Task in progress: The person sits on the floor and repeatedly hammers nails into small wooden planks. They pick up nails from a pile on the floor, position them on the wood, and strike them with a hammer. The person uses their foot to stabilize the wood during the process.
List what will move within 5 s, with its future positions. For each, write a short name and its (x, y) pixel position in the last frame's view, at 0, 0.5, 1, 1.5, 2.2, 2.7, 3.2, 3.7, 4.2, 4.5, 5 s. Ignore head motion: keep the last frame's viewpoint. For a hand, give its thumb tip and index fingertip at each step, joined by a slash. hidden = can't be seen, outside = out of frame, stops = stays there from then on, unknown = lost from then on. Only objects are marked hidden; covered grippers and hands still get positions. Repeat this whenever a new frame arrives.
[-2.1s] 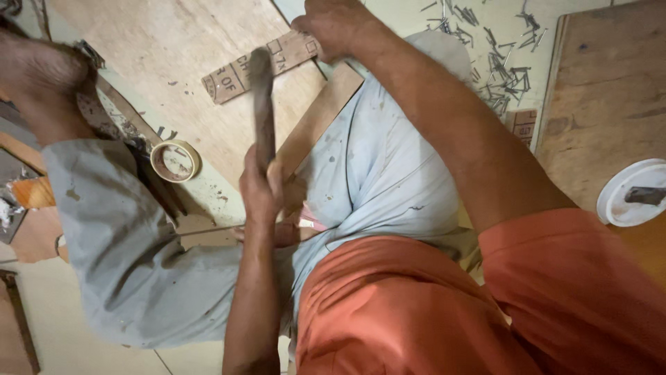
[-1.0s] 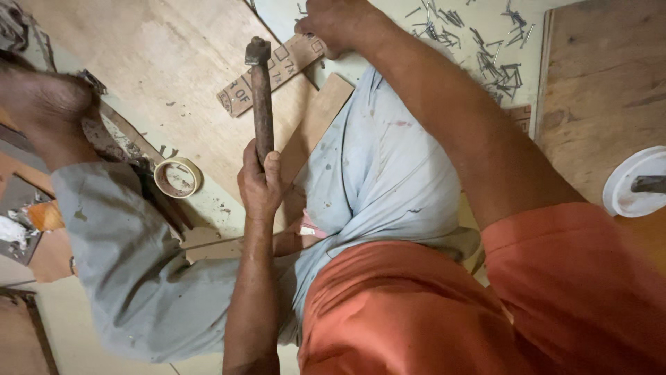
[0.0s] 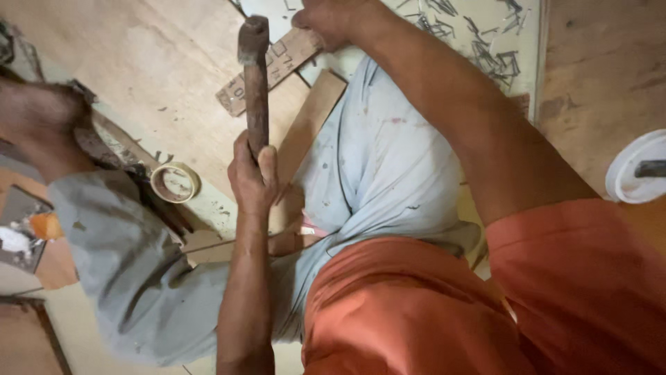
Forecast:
hammer with wooden handle: (256, 89) (250, 111) (250, 138) (268, 94) (268, 102) (205, 161) (239, 114) (201, 114) (180, 147) (238, 126) (236, 134)
glossy orange laminated plank: (274, 69) (275, 65) (276, 64) (276, 67) (274, 70) (244, 80) (241, 87) (248, 80) (241, 85) stops
left hand: (270, 151)/(253, 136) (269, 167)/(258, 150) (268, 174)/(262, 162) (274, 140)/(263, 132) (273, 144)/(261, 144) (234, 195)/(236, 195) (255, 173)/(238, 161) (232, 188)/(208, 173) (226, 189)/(215, 175) (256, 176)/(242, 163) (253, 168)/(240, 164)
right hand: (324, 45)/(299, 29) (329, 46)/(302, 32) (329, 39)/(301, 25) (327, 40)/(304, 30) (331, 47)/(300, 33) (289, 70)/(264, 66) (288, 69)/(267, 47) stops

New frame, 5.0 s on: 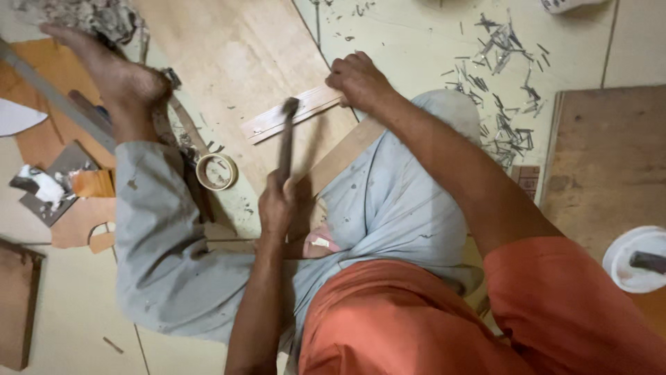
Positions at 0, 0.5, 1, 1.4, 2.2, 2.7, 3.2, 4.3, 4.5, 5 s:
hammer with wooden handle: (285, 146) (285, 149) (271, 207) (270, 207) (268, 213) (255, 218) (253, 216) (264, 205) (261, 204) (244, 178)
glossy orange laminated plank: (300, 109) (298, 102) (293, 102) (291, 113) (287, 96) stops
brown wooden strip with printed back: (339, 159) (339, 159) (339, 159) (339, 159) (325, 163) (319, 145) stops
left hand: (292, 177)/(280, 173) (285, 187)/(279, 189) (288, 222)/(292, 227) (291, 220)/(290, 216) (288, 230)/(287, 225) (268, 231)/(269, 229) (275, 226)/(275, 222) (290, 211)/(287, 211) (289, 209)/(287, 210) (284, 196)/(273, 193)
right hand: (341, 105)/(329, 85) (343, 102)/(327, 76) (354, 101)/(343, 67) (348, 123)/(350, 88) (327, 179)/(311, 164) (314, 151)/(300, 147) (425, 134)/(426, 132) (510, 117)/(515, 119) (524, 111)/(531, 113) (323, 137)/(322, 128)

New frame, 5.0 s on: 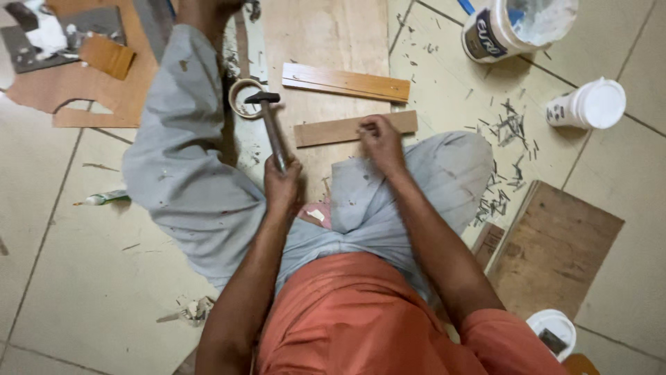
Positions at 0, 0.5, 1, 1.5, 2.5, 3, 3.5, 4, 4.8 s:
hammer with wooden handle: (272, 130) (280, 101) (292, 85) (285, 127) (304, 134) (306, 134) (302, 134) (280, 105) (299, 135)
brown wooden strip with printed back: (356, 129) (359, 129) (368, 121) stops
small steel nail: (362, 127) (318, 123) (327, 112) (316, 105) (316, 106) (316, 106) (316, 106) (262, 76) (262, 76)
left hand: (299, 163)/(289, 157) (300, 135)/(287, 123) (305, 124)/(296, 110) (295, 169)/(279, 149) (306, 167)/(297, 155) (304, 167)/(297, 155) (301, 166)/(292, 156) (286, 160)/(288, 152) (301, 160)/(289, 161)
right hand: (360, 129)/(362, 122) (317, 127)/(318, 123) (328, 118)/(328, 109) (316, 109)/(317, 103) (322, 115)/(321, 98) (320, 114)/(321, 98) (320, 116)/(319, 96) (336, 132)/(343, 104) (336, 134)/(343, 107)

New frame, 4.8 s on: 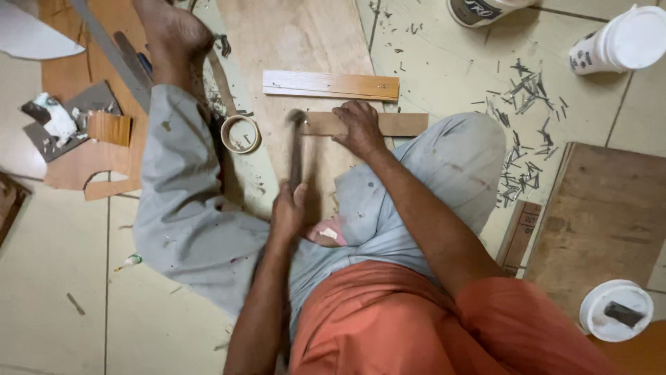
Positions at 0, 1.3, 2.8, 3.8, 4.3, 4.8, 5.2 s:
hammer with wooden handle: (296, 154) (229, 130) (141, 184) (145, 268) (233, 194) (207, 157) (238, 140)
brown wooden strip with printed back: (363, 124) (303, 107) (304, 108) (304, 108) (304, 109) (305, 120) (343, 113)
small steel nail: (307, 122) (307, 122) (307, 122) (307, 122) (307, 122) (249, 129) hidden
left hand: (303, 180)/(293, 181) (251, 163)/(251, 165) (223, 186)/(223, 181) (226, 210)/(209, 196) (247, 171)/(241, 171) (241, 186)/(244, 189) (261, 174)/(265, 179)
right hand: (335, 140)/(335, 112) (278, 121)/(273, 92) (277, 124)/(274, 93) (279, 126)/(276, 95) (278, 125)/(275, 95) (284, 140)/(274, 111) (319, 100)/(316, 90)

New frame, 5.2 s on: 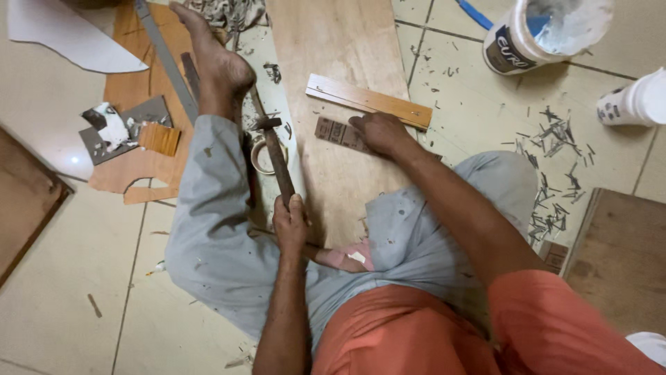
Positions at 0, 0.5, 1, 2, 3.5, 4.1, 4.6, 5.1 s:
hammer with wooden handle: (278, 161) (316, 159) (319, 157) (319, 139) (317, 146) (320, 168) (315, 166) (321, 161)
left hand: (296, 195)/(298, 200) (319, 189)/(323, 192) (324, 190)/(316, 191) (325, 187)/(313, 181) (316, 189)/(306, 185) (320, 206)/(313, 206) (319, 199)/(313, 203) (317, 191)/(308, 185)
right hand: (355, 130)/(352, 121) (367, 157)/(373, 127) (368, 160)/(374, 132) (366, 163)/(372, 136) (362, 162)/(369, 139) (349, 162)/(349, 131) (344, 152)/(338, 132) (349, 153)/(357, 112)

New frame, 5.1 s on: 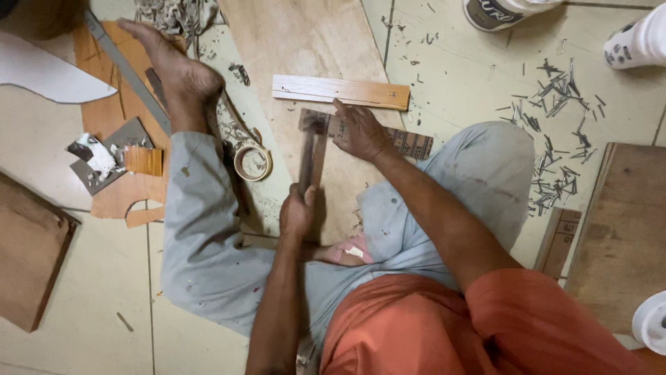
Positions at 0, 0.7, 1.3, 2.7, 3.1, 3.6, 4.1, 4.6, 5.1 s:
hammer with wooden handle: (307, 156) (291, 186) (298, 178) (302, 169) (302, 173) (300, 177) (324, 180) (358, 172) (366, 173)
brown wooden strip with printed back: (365, 133) (360, 130) (360, 130) (326, 128) stops
small steel nail: hidden hidden hidden (409, 119) (386, 127) (376, 133) stops
left hand: (307, 188)/(298, 183) (301, 210)/(303, 217) (317, 203)/(308, 204) (339, 141)/(342, 127) (329, 180)/(313, 163) (325, 195)/(317, 187) (341, 220)/(330, 206) (360, 215)/(350, 197) (365, 206)/(356, 191)
right hand: (335, 142)/(336, 98) (385, 184)/(389, 172) (538, 159)/(537, 152) (410, 123)/(409, 114) (381, 127)/(381, 122) (374, 137)/(376, 131) (378, 138)/(379, 132) (383, 137)/(384, 131) (384, 134)/(382, 129)

